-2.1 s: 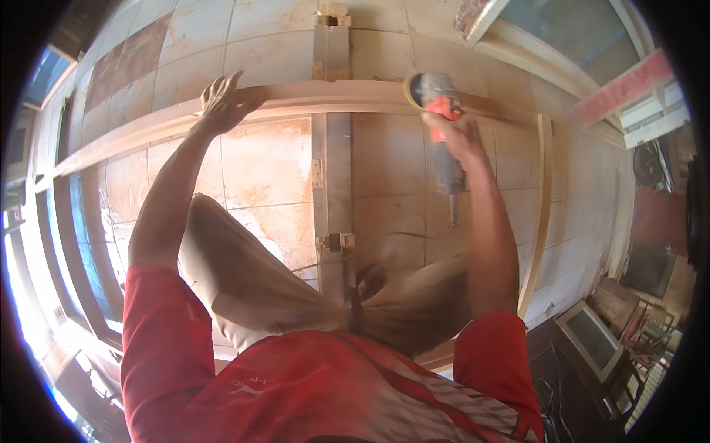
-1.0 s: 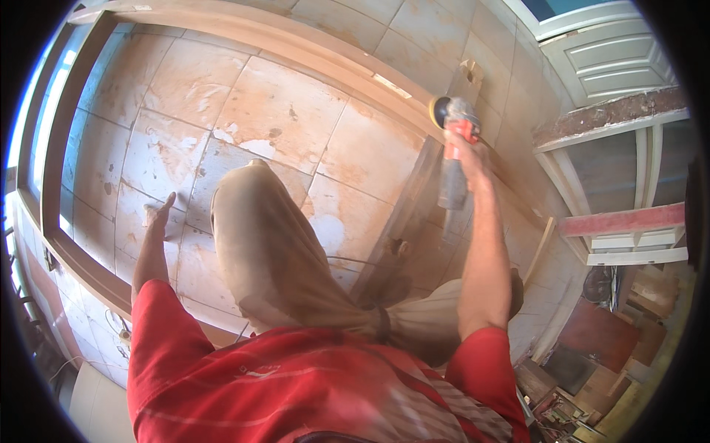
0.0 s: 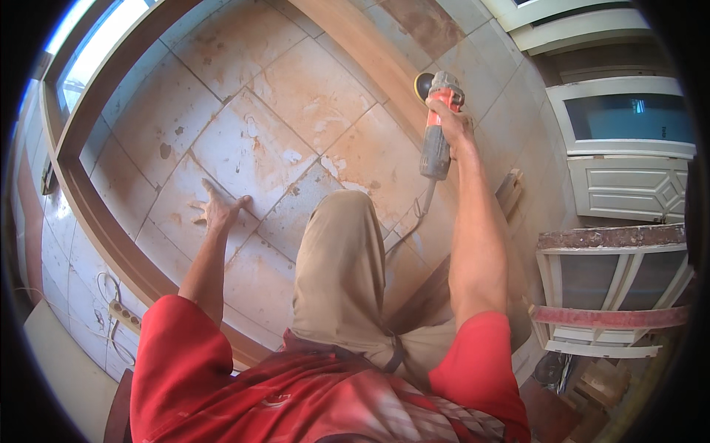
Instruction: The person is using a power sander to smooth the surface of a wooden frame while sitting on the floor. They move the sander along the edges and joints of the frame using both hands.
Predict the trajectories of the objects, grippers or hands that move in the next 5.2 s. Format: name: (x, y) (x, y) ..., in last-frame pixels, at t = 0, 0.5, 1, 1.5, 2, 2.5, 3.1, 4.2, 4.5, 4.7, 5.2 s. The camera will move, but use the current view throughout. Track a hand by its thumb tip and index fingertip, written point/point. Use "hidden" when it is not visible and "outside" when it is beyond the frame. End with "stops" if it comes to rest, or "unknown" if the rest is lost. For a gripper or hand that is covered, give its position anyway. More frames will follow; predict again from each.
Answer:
red and grey corded power sander: (440, 120) (401, 77) (365, 36) (336, 1) outside outside outside outside outside outside outside
left hand: (247, 201)/(200, 181) (248, 201)/(199, 180) (245, 207)/(197, 185) (252, 203)/(205, 185) (258, 207)/(211, 195) (255, 212)/(210, 203) (182, 154)/(145, 152) (181, 162)/(142, 153) stops
right hand: (428, 101)/(431, 110) (384, 62)/(395, 72) (346, 24)/(364, 37) outside/(324, 2) outside outside outside outside outside outside outside

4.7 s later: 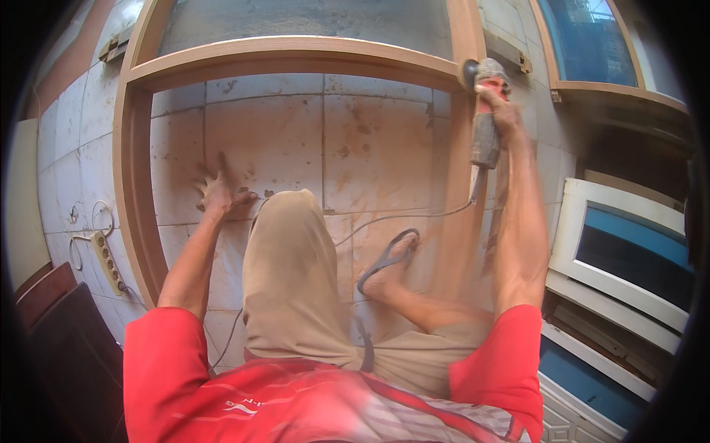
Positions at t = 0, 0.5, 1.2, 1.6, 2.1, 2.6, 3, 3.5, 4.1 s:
red and grey corded power sander: (488, 111) (425, 83) (408, 69) (434, 90) (471, 101) (452, 85) (417, 91) (270, 65) (260, 66)
left hand: (251, 200)/(218, 153) (248, 198)/(215, 155) (251, 198)/(218, 157) (252, 198)/(216, 157) (255, 192)/(217, 156) (210, 191)/(199, 174) (132, 188)/(110, 186) (146, 185)/(144, 174) (144, 183)/(142, 173)
right hand: (476, 86)/(477, 96) (415, 73)/(425, 76) (399, 70)/(413, 80) (417, 77)/(426, 85) (460, 74)/(461, 77) (425, 68)/(424, 66) (402, 72)/(414, 81) (253, 68)/(288, 65) (240, 67)/(278, 59)

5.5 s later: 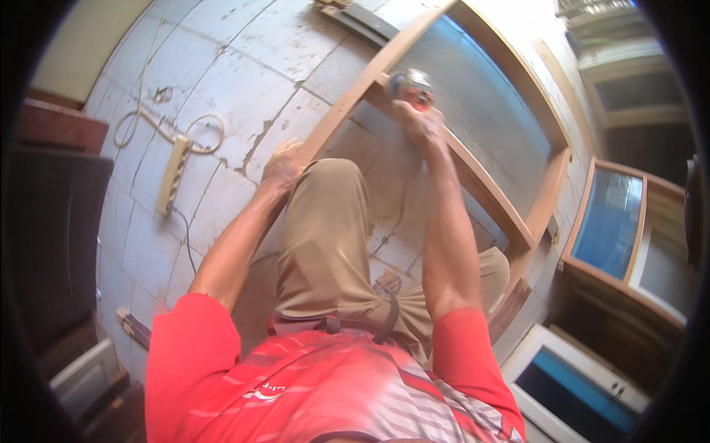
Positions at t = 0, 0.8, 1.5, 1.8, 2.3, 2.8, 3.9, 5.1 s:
red and grey corded power sander: (415, 113) (405, 117) (480, 213) (410, 126) (463, 175) (506, 244) (521, 267) (472, 181)
left hand: (320, 162)/(306, 144) (305, 158)/(296, 142) (311, 158)/(299, 147) (315, 160)/(302, 145) (309, 159)/(302, 147) (294, 155)/(287, 147) (287, 151)/(278, 142) (301, 157)/(291, 147)
right hand: (401, 106)/(407, 117) (397, 108)/(410, 115) (477, 192)/(475, 198) (398, 118)/(410, 121) (455, 162)/(455, 171) (511, 230)/(506, 237) (527, 252)/(520, 257) (465, 169)/(465, 176)

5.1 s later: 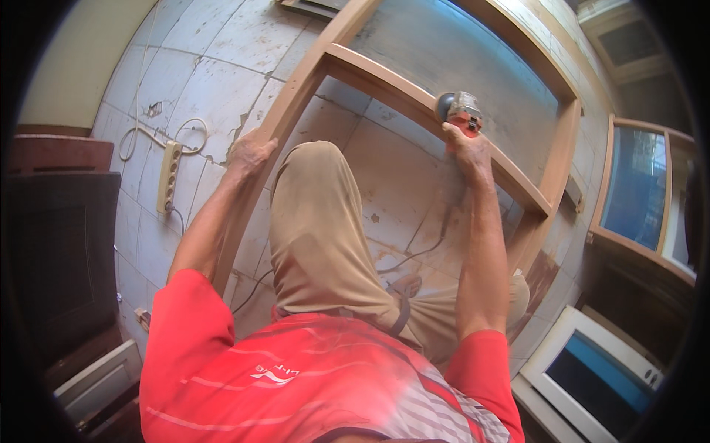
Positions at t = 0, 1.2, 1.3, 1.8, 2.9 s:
red and grey corded power sander: (460, 142) (530, 236) (537, 238) (486, 168) (501, 160)
left hand: (275, 140)/(267, 134) (267, 137)/(262, 132) (263, 133)/(259, 128) (263, 135)/(260, 127) (277, 157)/(254, 144)
right hand: (449, 127)/(454, 138) (533, 218)/(529, 225) (541, 222)/(536, 229) (478, 163)/(481, 169) (497, 139)/(492, 146)

